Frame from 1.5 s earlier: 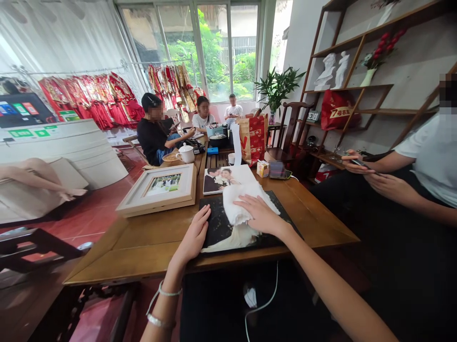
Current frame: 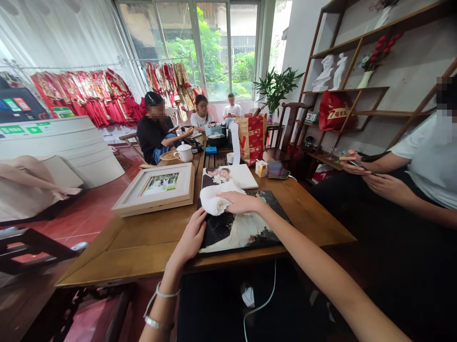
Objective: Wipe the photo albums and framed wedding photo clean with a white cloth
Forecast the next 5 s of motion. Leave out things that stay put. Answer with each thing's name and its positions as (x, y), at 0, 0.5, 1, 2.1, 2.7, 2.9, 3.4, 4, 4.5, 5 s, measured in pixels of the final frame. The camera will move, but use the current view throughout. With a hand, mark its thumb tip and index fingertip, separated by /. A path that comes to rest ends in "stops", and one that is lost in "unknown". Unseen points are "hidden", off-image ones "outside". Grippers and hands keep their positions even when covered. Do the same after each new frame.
white cloth: (220, 198) (230, 203) (238, 235) (243, 248) (241, 197) (243, 203) (253, 240) (242, 194) (254, 226) (252, 212)
right hand: (224, 209)/(211, 203) (237, 220)/(219, 208) (243, 265)/(220, 239) (259, 284)/(226, 253) (245, 214)/(229, 199) (247, 223)/(230, 205) (276, 270)/(240, 246) (250, 210)/(232, 197) (271, 254)/(240, 232) (267, 234)/(241, 219)

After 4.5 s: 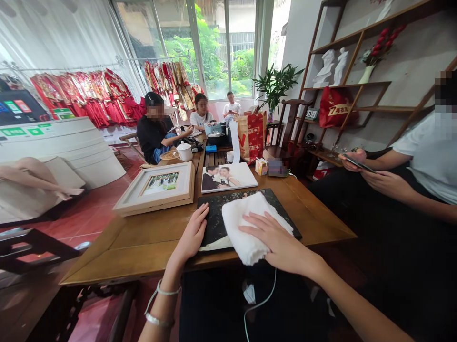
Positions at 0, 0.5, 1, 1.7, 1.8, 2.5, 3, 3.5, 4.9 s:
white cloth: (253, 224) (251, 211) (244, 194) (261, 231) (258, 221) (251, 199) (262, 220) (254, 196) (253, 196)
right hand: (270, 252)/(239, 231) (266, 232)/(240, 217) (252, 211)/(234, 198) (279, 257)/(247, 236) (273, 247)/(245, 228) (261, 219)/(240, 204) (280, 243)/(251, 227) (265, 215)/(244, 201) (264, 213)/(243, 201)

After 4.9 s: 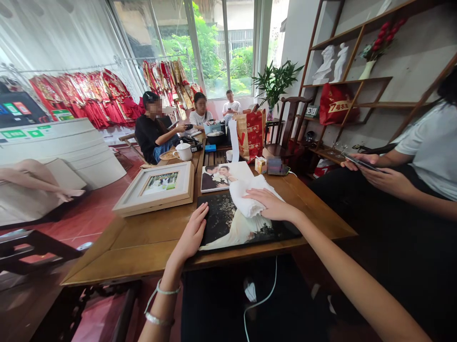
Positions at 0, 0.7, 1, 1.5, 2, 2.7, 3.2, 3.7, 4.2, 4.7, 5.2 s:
white cloth: (252, 195) (265, 228) (257, 204) (260, 198) (276, 223) (262, 189) (281, 224) (263, 197) (263, 192) (280, 226) (260, 191)
right hand: (263, 212)/(243, 200) (287, 255)/(253, 235) (272, 223)/(247, 209) (271, 215)/(250, 200) (295, 249)/(263, 229) (269, 203)/(254, 190) (296, 251)/(266, 229) (276, 214)/(255, 201) (271, 209)/(253, 196) (297, 254)/(265, 232) (267, 206)/(250, 194)

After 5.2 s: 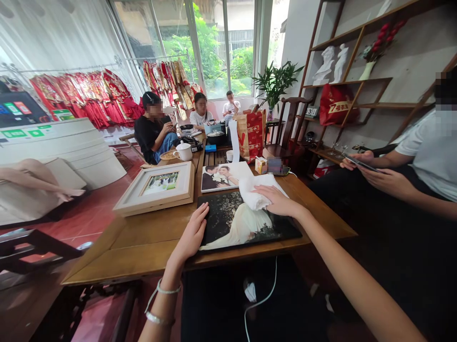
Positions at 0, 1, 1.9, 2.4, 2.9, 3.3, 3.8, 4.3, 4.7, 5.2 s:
white cloth: (260, 191) (272, 230) (263, 215) (263, 219) (251, 191) (256, 208) (261, 226) (249, 190) (252, 203) (257, 236)
right hand: (267, 206)/(251, 194) (290, 258)/(258, 236) (275, 242)/(248, 220) (277, 246)/(248, 224) (254, 205)/(240, 192) (267, 231)/(243, 212) (277, 254)/(246, 230) (254, 204)/(239, 191) (260, 225)/(239, 206) (277, 267)/(241, 240)

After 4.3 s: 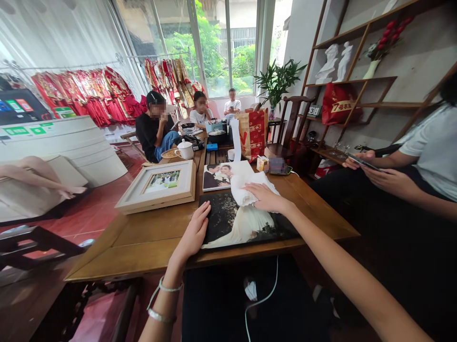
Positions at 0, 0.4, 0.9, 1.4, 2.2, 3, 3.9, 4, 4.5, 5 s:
white cloth: (251, 189) (254, 202) (259, 235) (245, 196) (255, 233) (242, 192) (248, 241) (247, 231) (237, 192) (245, 238)
right hand: (256, 204)/(241, 190) (262, 224)/(241, 205) (280, 266)/(244, 239) (251, 213)/(234, 197) (272, 266)/(239, 239) (247, 208)/(231, 193) (260, 274)/(230, 243) (257, 262)/(230, 234) (237, 209)/(224, 193) (253, 273)/(226, 240)

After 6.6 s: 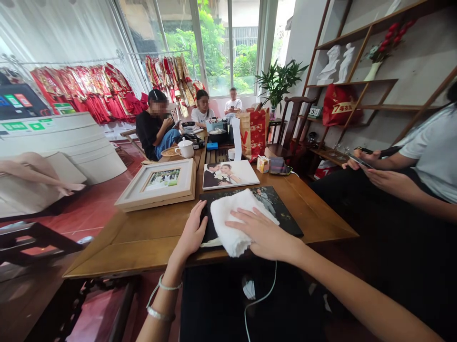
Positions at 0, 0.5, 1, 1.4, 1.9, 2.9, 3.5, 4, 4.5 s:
white cloth: (241, 219) (226, 198) (238, 248) (253, 204) (244, 224) (272, 206) (259, 195) (242, 221) (289, 208)
right hand: (255, 243)/(226, 224) (230, 214)/(213, 200) (242, 284)/(216, 250) (257, 224)/(237, 204) (257, 251)/(228, 228) (285, 228)/(259, 208) (269, 215)/(248, 199) (255, 249)/(227, 226) (316, 227)/(290, 210)

